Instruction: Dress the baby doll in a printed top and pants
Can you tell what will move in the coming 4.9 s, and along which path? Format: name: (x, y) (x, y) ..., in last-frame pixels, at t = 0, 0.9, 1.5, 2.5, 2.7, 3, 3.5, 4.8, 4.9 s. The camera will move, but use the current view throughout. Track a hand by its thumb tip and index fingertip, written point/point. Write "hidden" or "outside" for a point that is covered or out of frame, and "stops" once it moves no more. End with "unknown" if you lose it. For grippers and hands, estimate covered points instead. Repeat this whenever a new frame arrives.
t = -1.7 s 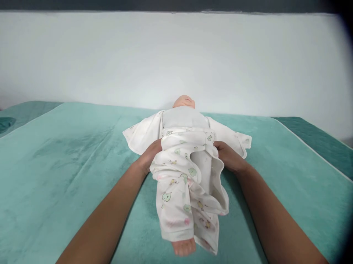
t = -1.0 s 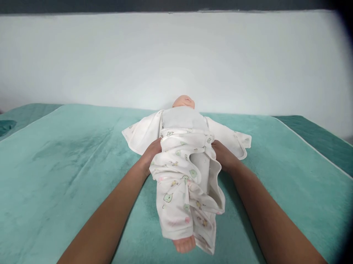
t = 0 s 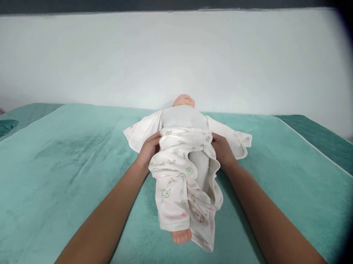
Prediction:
white printed baby pants: (185, 177) (186, 177) (185, 177) (181, 183) (181, 182) (182, 173) (180, 173) (182, 165) (183, 165)
left hand: (168, 140)/(169, 136) (167, 137)/(168, 133) (165, 136)/(164, 131) (171, 143)/(168, 145) (170, 138)/(168, 141) (168, 123)/(164, 124) (169, 121)/(168, 125) (165, 116)/(161, 119) (167, 116)/(164, 119)
right hand: (201, 141)/(198, 138) (204, 139)/(205, 136) (204, 138)/(206, 134) (200, 143)/(204, 143) (199, 139)/(203, 142) (198, 128)/(201, 131) (194, 123)/(195, 125) (185, 112)/(189, 113) (186, 112)/(189, 114)

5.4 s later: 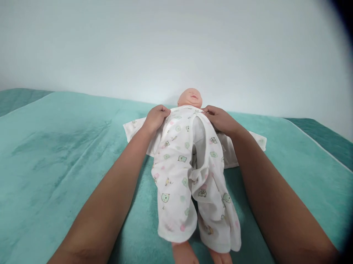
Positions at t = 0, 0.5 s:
right hand: (202, 113)/(204, 118) (203, 112)/(200, 111)

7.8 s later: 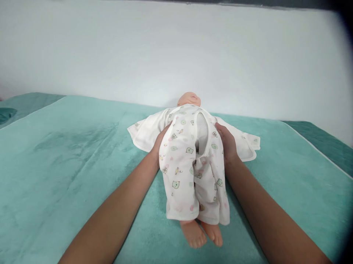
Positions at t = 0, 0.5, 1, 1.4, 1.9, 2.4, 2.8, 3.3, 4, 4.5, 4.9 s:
white printed baby pants: (192, 161) (199, 169) (210, 184) (221, 214) (221, 200) (239, 208) (235, 209) (209, 196) stops
right hand: (215, 123)/(201, 127) (216, 167)/(218, 145) (205, 216)/(196, 217) (210, 263)/outside (222, 227)/(223, 219) (257, 245)/(252, 252) (235, 241)/(242, 249) (215, 174)/(209, 171) (203, 170)/(199, 159) (205, 171)/(200, 166) (234, 155)/(228, 153)

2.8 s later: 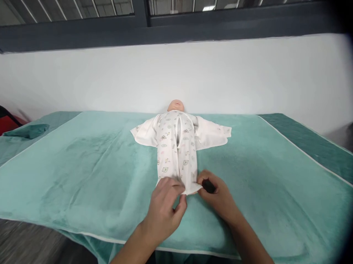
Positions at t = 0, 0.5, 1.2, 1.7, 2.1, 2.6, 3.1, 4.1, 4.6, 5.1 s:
white printed baby top: (149, 132) (149, 132) (151, 131) (150, 132) (151, 133) (154, 135) (168, 130) (176, 130) (179, 136) (180, 139)
left hand: (181, 196)/(187, 195) (158, 152)/(162, 148) (167, 151)/(166, 148) (161, 152)/(159, 155) (154, 151)/(158, 153) (146, 148)/(150, 146) (139, 148)/(140, 143) (178, 137)/(184, 136) (168, 111)/(170, 113) (170, 110)/(170, 112)
right hand: (199, 187)/(201, 190) (192, 154)/(189, 153) (183, 152)/(181, 145) (185, 153)/(183, 151) (207, 141)/(203, 140) (216, 140)/(222, 143) (177, 138)/(181, 142) (179, 120)/(178, 115) (180, 116)/(183, 117) (175, 112)/(181, 114)

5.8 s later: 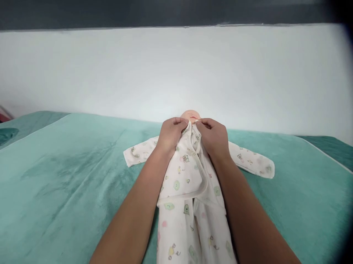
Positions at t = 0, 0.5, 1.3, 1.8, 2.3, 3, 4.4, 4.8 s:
left hand: (190, 122)/(188, 125) (191, 124)/(190, 126) (190, 127)/(190, 124) (190, 127)/(192, 127) (188, 135)/(194, 130) (189, 148)/(194, 141) (189, 150)/(198, 140) (188, 149)/(196, 144)
right hand: (198, 122)/(195, 124) (195, 125)/(191, 128) (196, 129)/(188, 130) (197, 128)/(196, 123) (205, 134)/(197, 133) (199, 147)/(199, 147) (198, 152)/(189, 143) (200, 149)/(196, 141)

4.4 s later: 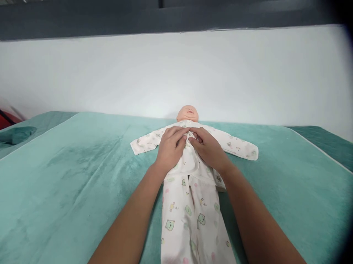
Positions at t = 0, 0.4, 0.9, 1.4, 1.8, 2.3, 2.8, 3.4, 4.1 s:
left hand: (185, 137)/(192, 129) (184, 136)/(191, 133) (187, 136)/(193, 133) (186, 138)/(192, 136) (186, 132)/(193, 132) (188, 129)/(187, 134) (188, 132)/(187, 130) (188, 134)/(187, 130) (186, 135)/(187, 130)
right hand: (192, 138)/(185, 132) (194, 135)/(191, 130) (196, 135)/(192, 134) (196, 135)/(192, 133) (195, 134)/(189, 132) (195, 134)/(189, 134) (195, 137)/(185, 137) (193, 141)/(185, 143) (193, 139)/(186, 139)

